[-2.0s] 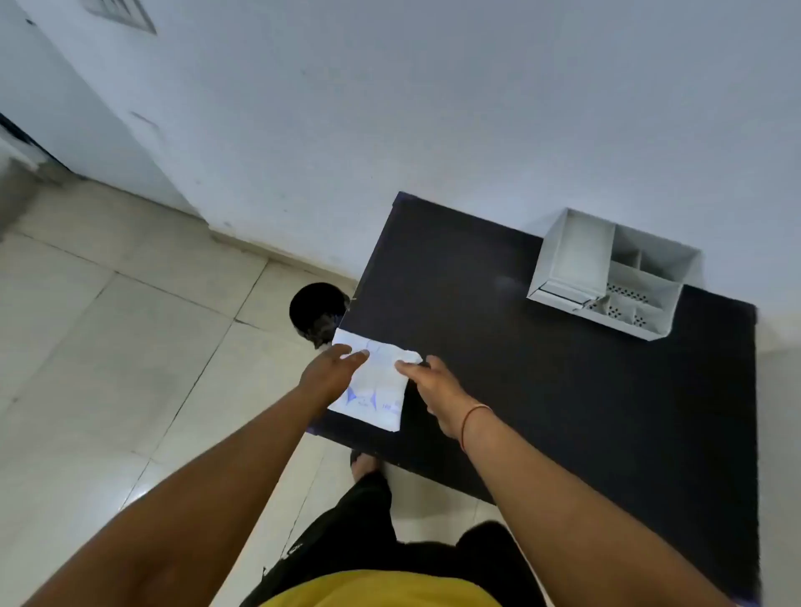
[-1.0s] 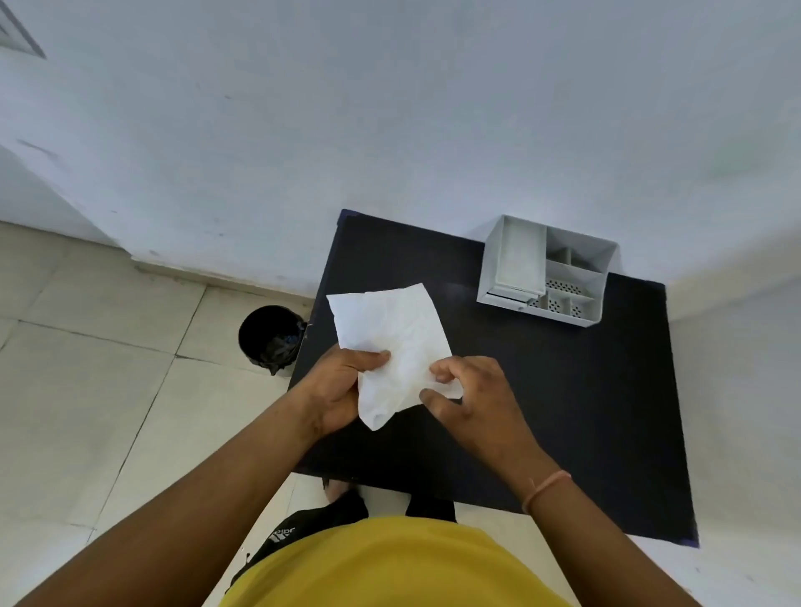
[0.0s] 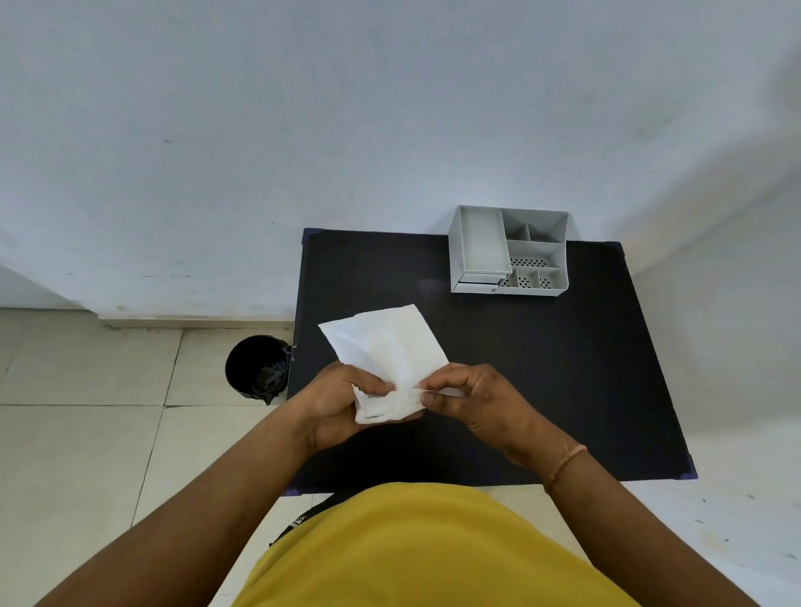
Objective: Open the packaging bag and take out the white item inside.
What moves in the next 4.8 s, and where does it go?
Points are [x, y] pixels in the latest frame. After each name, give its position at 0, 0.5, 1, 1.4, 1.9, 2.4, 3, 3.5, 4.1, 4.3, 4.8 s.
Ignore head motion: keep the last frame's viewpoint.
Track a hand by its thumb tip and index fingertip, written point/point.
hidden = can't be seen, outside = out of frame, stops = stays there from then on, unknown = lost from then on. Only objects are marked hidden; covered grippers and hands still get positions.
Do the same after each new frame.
white paper packaging bag with blue print: [388, 360] [388, 357] [425, 381] [435, 400] [424, 388] [418, 382] [407, 410] [405, 408] [397, 404] [365, 402] [381, 401]
white disposable gloves: hidden hidden hidden hidden hidden hidden hidden hidden [486, 415] [491, 400] [541, 353]
left hand: [394, 397]/[403, 353] [385, 380]/[395, 350] [431, 385]/[413, 359] [434, 381]/[430, 366] [393, 368]/[403, 373] [418, 374]/[427, 380] [414, 424]/[417, 428] [351, 371]/[366, 377] [341, 378]/[349, 378] [327, 385]/[331, 388] [450, 356]/[473, 375]
right hand: [424, 398]/[416, 391] [426, 419]/[419, 396] [428, 377]/[432, 372] [428, 398]/[431, 376] [458, 396]/[461, 381] [443, 400]/[458, 368] [413, 417]/[409, 403] [441, 401]/[431, 401] [473, 421]/[480, 397] [515, 412]/[527, 390] [552, 396]/[543, 368]

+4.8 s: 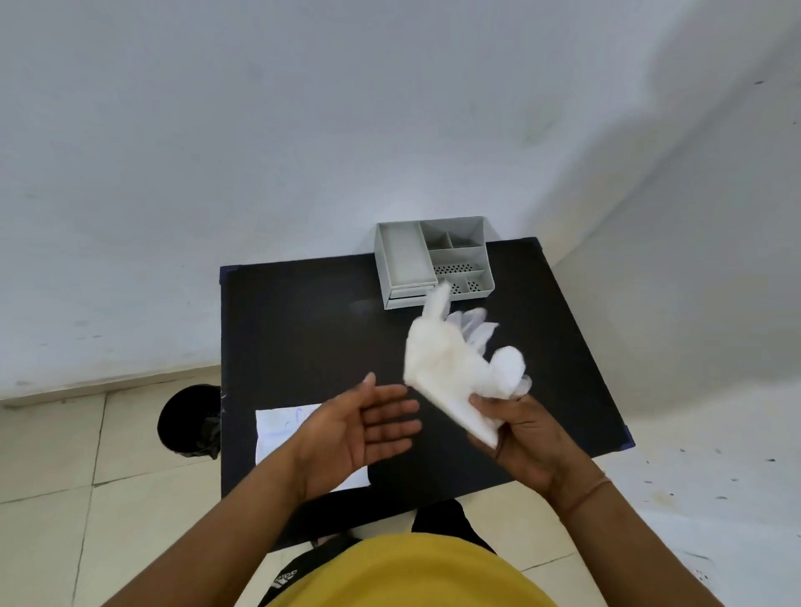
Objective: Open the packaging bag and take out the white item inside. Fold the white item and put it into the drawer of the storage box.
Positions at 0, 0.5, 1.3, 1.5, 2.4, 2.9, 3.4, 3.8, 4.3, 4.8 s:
white disposable gloves: [461, 365] [474, 384] [537, 332] [529, 337] [474, 370] [467, 344] [478, 349] [481, 346] [489, 335] [462, 317]
small grey plastic drawer: [407, 300] [407, 300] [407, 300] [407, 300] [407, 300] [407, 300] [407, 300] [407, 300] [426, 289] [432, 296]
left hand: [374, 384]/[402, 399] [452, 406]/[441, 346] [508, 322]/[513, 321] [509, 336]/[478, 293] [458, 352]/[455, 314] [449, 308]/[453, 316] [461, 311]/[457, 306] [409, 302]/[411, 306] [407, 296]/[410, 298] [408, 331]/[401, 339]
right hand: [475, 408]/[465, 380] [496, 388]/[489, 350] [551, 323]/[531, 298] [552, 328]/[531, 293] [466, 332]/[445, 354] [467, 313]/[447, 324] [480, 330]/[456, 330] [493, 332]/[461, 337] [496, 324]/[480, 317] [464, 309]/[455, 303]

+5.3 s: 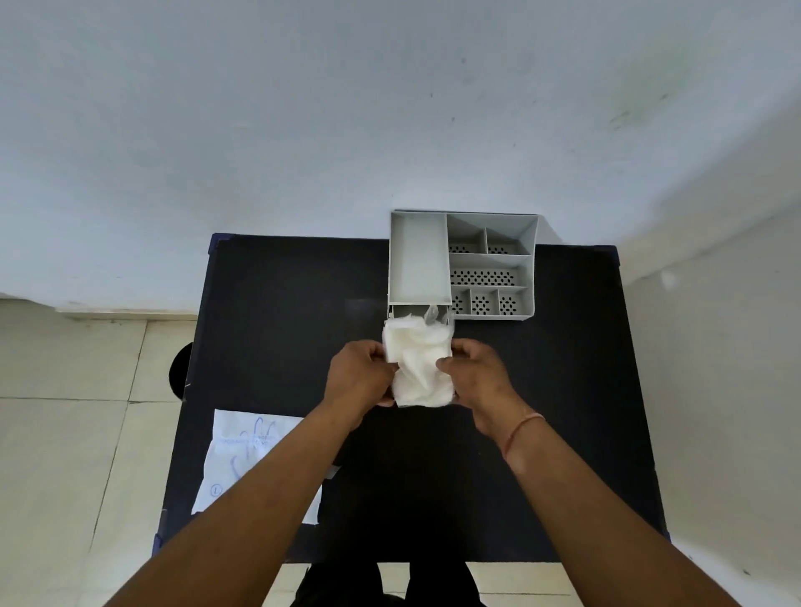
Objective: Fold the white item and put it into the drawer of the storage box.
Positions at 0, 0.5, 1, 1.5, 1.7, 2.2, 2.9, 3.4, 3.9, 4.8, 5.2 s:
white disposable gloves: [418, 360] [417, 337] [422, 334] [420, 337] [418, 340] [401, 336] [418, 343] [417, 340] [418, 335] hidden hidden
small grey plastic drawer: [413, 315] [413, 315] [413, 315] [413, 315] [413, 315] [413, 315] [413, 315] [420, 350] [419, 340] [418, 309] [412, 310]
left hand: [393, 365]/[396, 363] [391, 335]/[392, 327] [401, 344]/[400, 312] [392, 355]/[399, 319] [384, 365]/[403, 331] [390, 369]/[397, 366] [386, 366]/[399, 341] [411, 350]/[380, 338] [392, 343]/[385, 343] [382, 302]/[385, 298] [390, 312]/[397, 308]
right hand: [440, 361]/[436, 347] [436, 332]/[438, 321] [428, 347]/[439, 320] [435, 359]/[440, 342] [446, 357]/[444, 346] [406, 343]/[404, 327] [441, 375]/[450, 364] [417, 350]/[436, 354] [435, 333]/[441, 342] [448, 301]/[443, 296] [433, 311]/[430, 307]

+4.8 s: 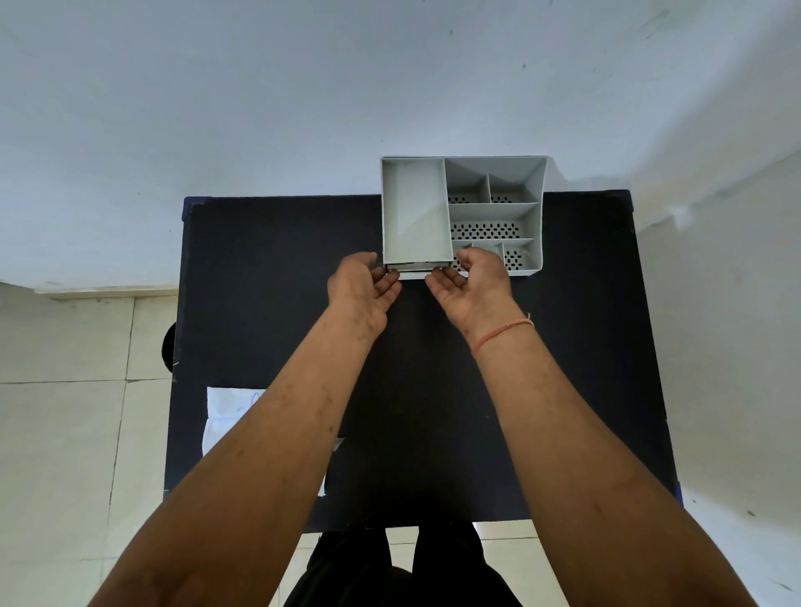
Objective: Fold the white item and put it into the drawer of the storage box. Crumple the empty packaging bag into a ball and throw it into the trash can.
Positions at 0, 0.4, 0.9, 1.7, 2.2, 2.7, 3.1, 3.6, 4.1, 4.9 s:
white paper packaging bag with blue print: [233, 417] [233, 417] [233, 417] [233, 417] [233, 417] [162, 480] outside hidden hidden outside
left hand: [377, 264]/[380, 259] [387, 274]/[394, 269] [397, 288]/[400, 284] [385, 281]/[395, 267] [314, 325]/[318, 321] [243, 437]/[235, 429] [227, 411]/[229, 378] [198, 456]/[175, 419] outside/[12, 600] outside
right hand: [451, 258]/[445, 254] [434, 271]/[430, 266] [415, 268]/[432, 272] [441, 266]/[432, 261] [360, 315]/[354, 314] [294, 424]/[303, 412] [221, 377]/[205, 390] [216, 449]/[197, 372] [42, 565]/[41, 520] outside

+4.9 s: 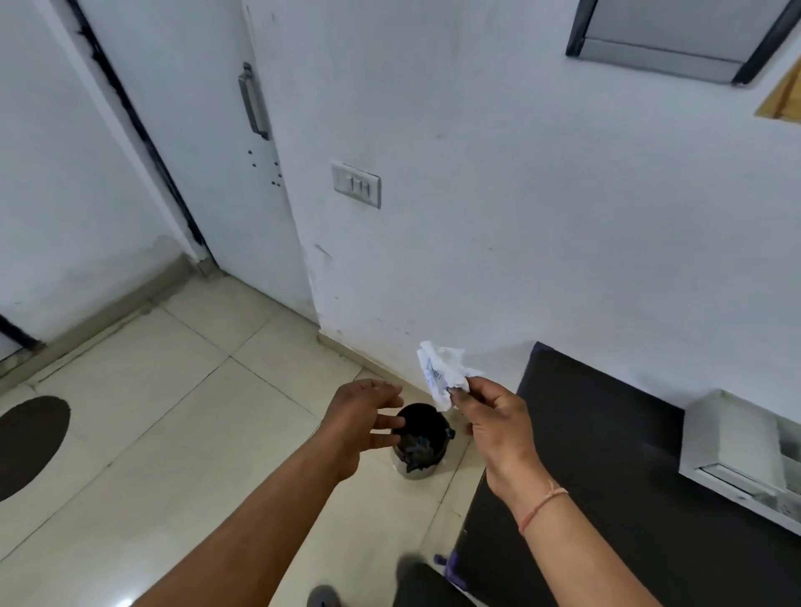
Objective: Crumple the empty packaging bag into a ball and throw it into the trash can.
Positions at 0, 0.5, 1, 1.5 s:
white paper packaging bag with blue print: [444, 373] [452, 350] [435, 388] [422, 402]
left hand: [397, 388]/[399, 392] [402, 362]/[406, 365] [413, 375]/[413, 381] [407, 397]/[404, 401]
right hand: [455, 388]/[450, 381] [456, 370]/[456, 369] [435, 398]/[437, 397] [428, 427]/[429, 427]

